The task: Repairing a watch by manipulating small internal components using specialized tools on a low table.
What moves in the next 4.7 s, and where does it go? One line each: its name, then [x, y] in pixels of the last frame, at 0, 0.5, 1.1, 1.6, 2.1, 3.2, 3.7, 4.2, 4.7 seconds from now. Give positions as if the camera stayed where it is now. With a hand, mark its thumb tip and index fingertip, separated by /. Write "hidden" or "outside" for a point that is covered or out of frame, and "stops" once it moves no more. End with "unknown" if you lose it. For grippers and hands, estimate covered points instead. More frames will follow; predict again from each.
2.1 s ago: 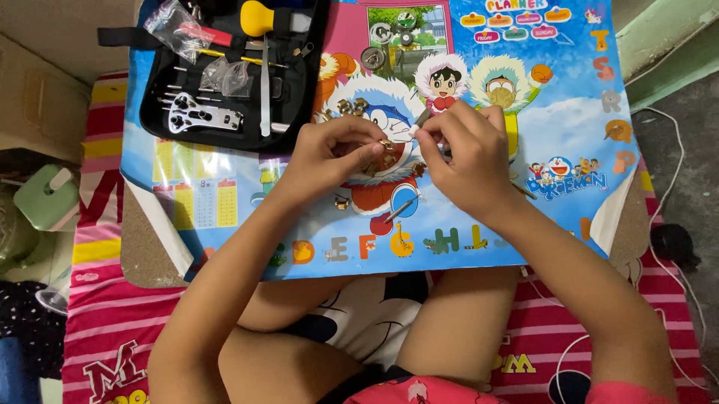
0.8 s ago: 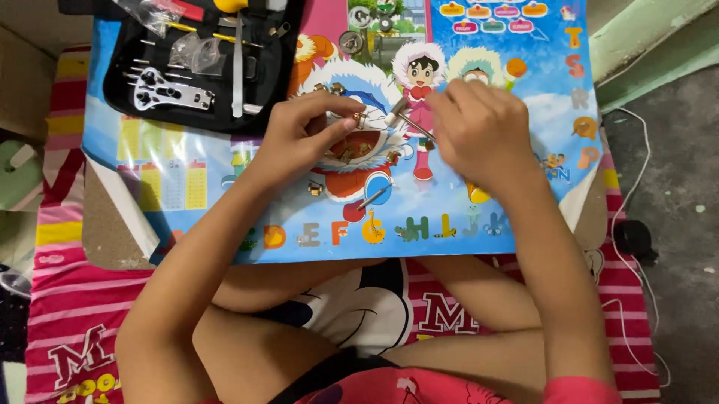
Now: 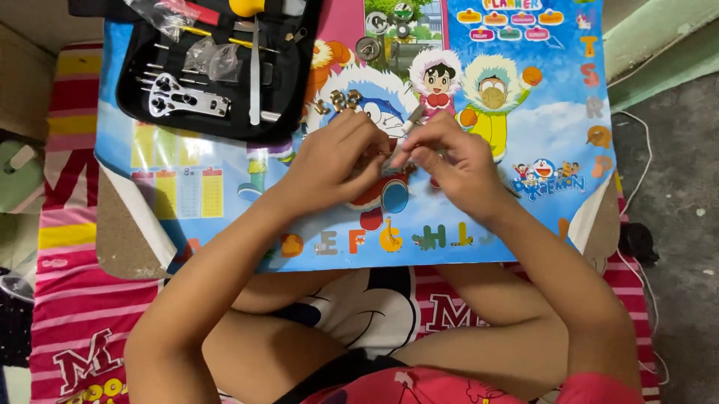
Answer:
thin steel pin punch: [395, 160] [408, 155] [400, 154] [398, 153] [398, 149] [397, 152] [412, 142] [409, 159] [426, 150]
left hand: [387, 155]/[385, 152] [389, 155]/[390, 156] [385, 155]/[387, 153] [377, 151]/[379, 153] [378, 154]/[378, 156] [373, 148]/[373, 149] [381, 141]/[389, 144] [389, 168]/[371, 130] [396, 162]/[392, 151]
right hand: [409, 154]/[400, 148] [427, 142]/[422, 144] [410, 150]/[404, 145] [400, 151]/[399, 144] [398, 144]/[401, 140] [395, 145]/[397, 149] [424, 125]/[419, 128] [392, 153]/[389, 157] [409, 143]/[401, 151]

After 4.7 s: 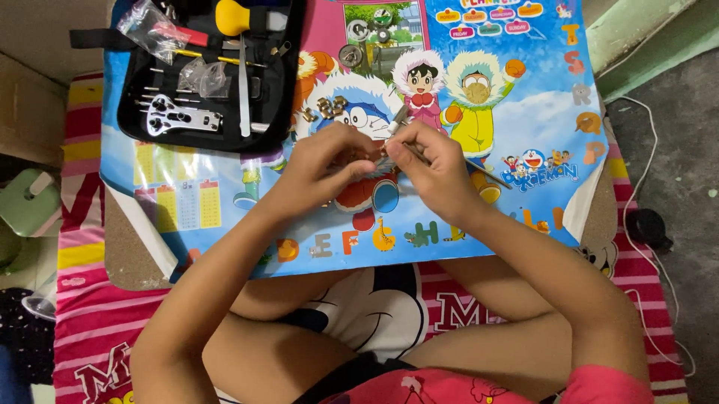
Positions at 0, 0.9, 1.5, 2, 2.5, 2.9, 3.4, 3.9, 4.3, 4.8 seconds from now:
thin steel pin punch: [409, 150] [396, 161] [396, 166] [382, 162] [390, 153] stops
left hand: [380, 165]/[376, 153] [367, 151]/[371, 147] [371, 169]/[376, 154] [366, 155]/[375, 152] [366, 164]/[371, 153] [370, 160]/[375, 156] [371, 161]/[375, 158] [372, 157]/[376, 153] [367, 161]/[369, 158] [365, 156]/[375, 153]
right hand: [393, 145]/[386, 154] [381, 156]/[378, 156] [379, 163]/[377, 172] [394, 153]/[372, 164] [398, 147]/[381, 150] [394, 142]/[388, 146] [390, 149]/[386, 156] [395, 141]/[389, 151] [392, 146]/[388, 156] [394, 142]/[388, 147]

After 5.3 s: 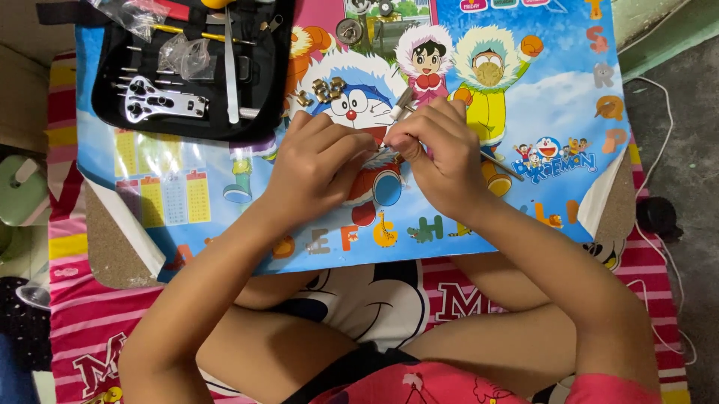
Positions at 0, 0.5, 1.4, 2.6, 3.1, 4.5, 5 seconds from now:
thin steel pin punch: [384, 144] [385, 143] [384, 149] [385, 152] [381, 154] [360, 155] [353, 160]
left hand: [365, 147]/[374, 146] [361, 143]/[372, 144] [365, 144]/[370, 146] [364, 157]/[353, 152] [358, 141]/[316, 138] [357, 118]/[315, 141] [358, 117]/[323, 145]
right hand: [393, 134]/[388, 143] [392, 138]/[390, 145] [383, 142]/[386, 146] [384, 144]/[379, 150] [381, 146]/[375, 150] [355, 172]/[353, 171] [344, 184]/[348, 177]

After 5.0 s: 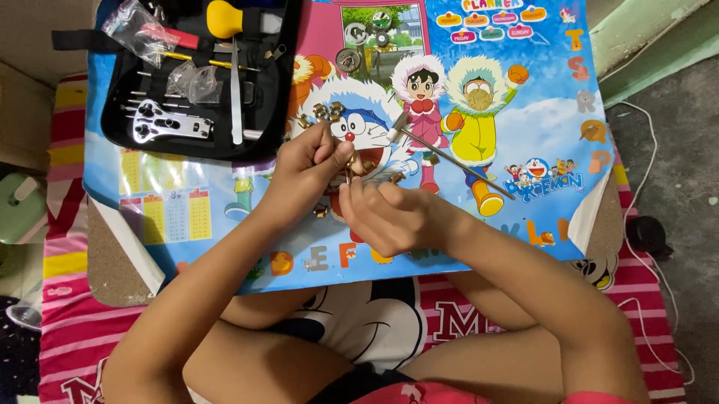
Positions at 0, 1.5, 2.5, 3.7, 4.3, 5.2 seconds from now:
gold metal wristwatch: [357, 168] [358, 173] [359, 174] [358, 170] [365, 174] [370, 177]
left hand: [354, 140]/[320, 166] [348, 152]/[373, 166] [332, 143]/[371, 160] [349, 151]/[366, 157] [348, 171]/[359, 192] [344, 167]/[353, 192]
right hand: [340, 202]/[344, 196] [346, 213]/[346, 203] [343, 210]/[345, 195] [345, 200]/[346, 189] [354, 202]/[350, 201] [352, 221]/[351, 200]

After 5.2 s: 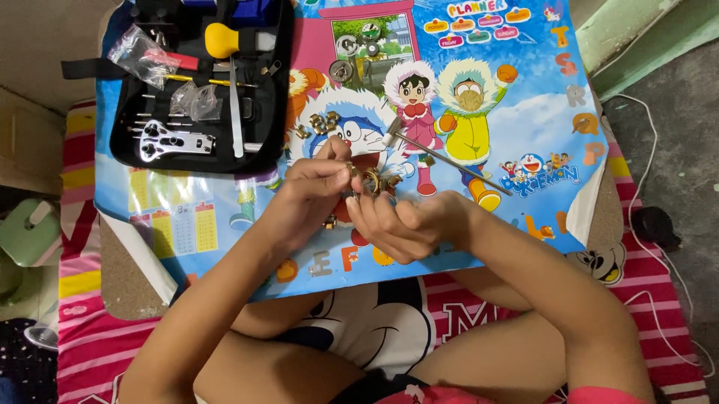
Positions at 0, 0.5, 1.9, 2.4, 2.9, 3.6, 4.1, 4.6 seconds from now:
gold metal wristwatch: [370, 182] [350, 178] [349, 178] [355, 178] [389, 116] [463, 98] stops
thin steel pin punch: [355, 196] [344, 205] [369, 172] [376, 172] [385, 170] [393, 174] stops
left hand: [344, 174]/[354, 197] [321, 152]/[335, 172] [346, 159]/[340, 166] [344, 166]/[336, 181] [351, 183]/[337, 171] [372, 185]/[363, 175] [364, 173]/[370, 166] [369, 176]/[374, 163]
right hand: [355, 225]/[352, 205] [354, 230]/[348, 220] [358, 197]/[363, 182] [366, 185]/[372, 183] [386, 148]/[393, 140] [378, 169]/[379, 150] [382, 173]/[375, 166] [379, 176]/[379, 180]

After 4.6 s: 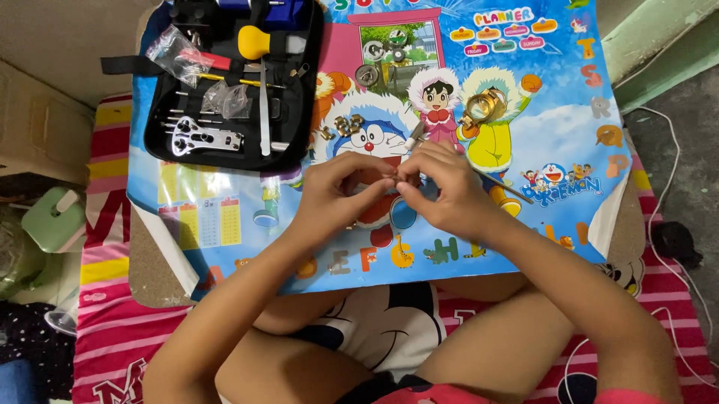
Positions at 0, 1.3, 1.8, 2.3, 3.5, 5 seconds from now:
thin steel pin punch: [407, 180] [405, 185] [399, 173] [387, 198] [391, 204] [393, 180]
small gold watch band link: [349, 225] [349, 225] [349, 225] [349, 225] [377, 199] [310, 184]
left hand: [388, 180]/[393, 168] [387, 177]/[383, 175] [377, 161]/[365, 160] [360, 213]/[357, 187] [382, 210]/[377, 202] [284, 146]/[277, 155]
right hand: [397, 180]/[397, 184] [393, 185]/[390, 182] [390, 174]/[396, 164] [383, 203]/[390, 194] [382, 207]/[380, 201] [396, 190]/[399, 200]

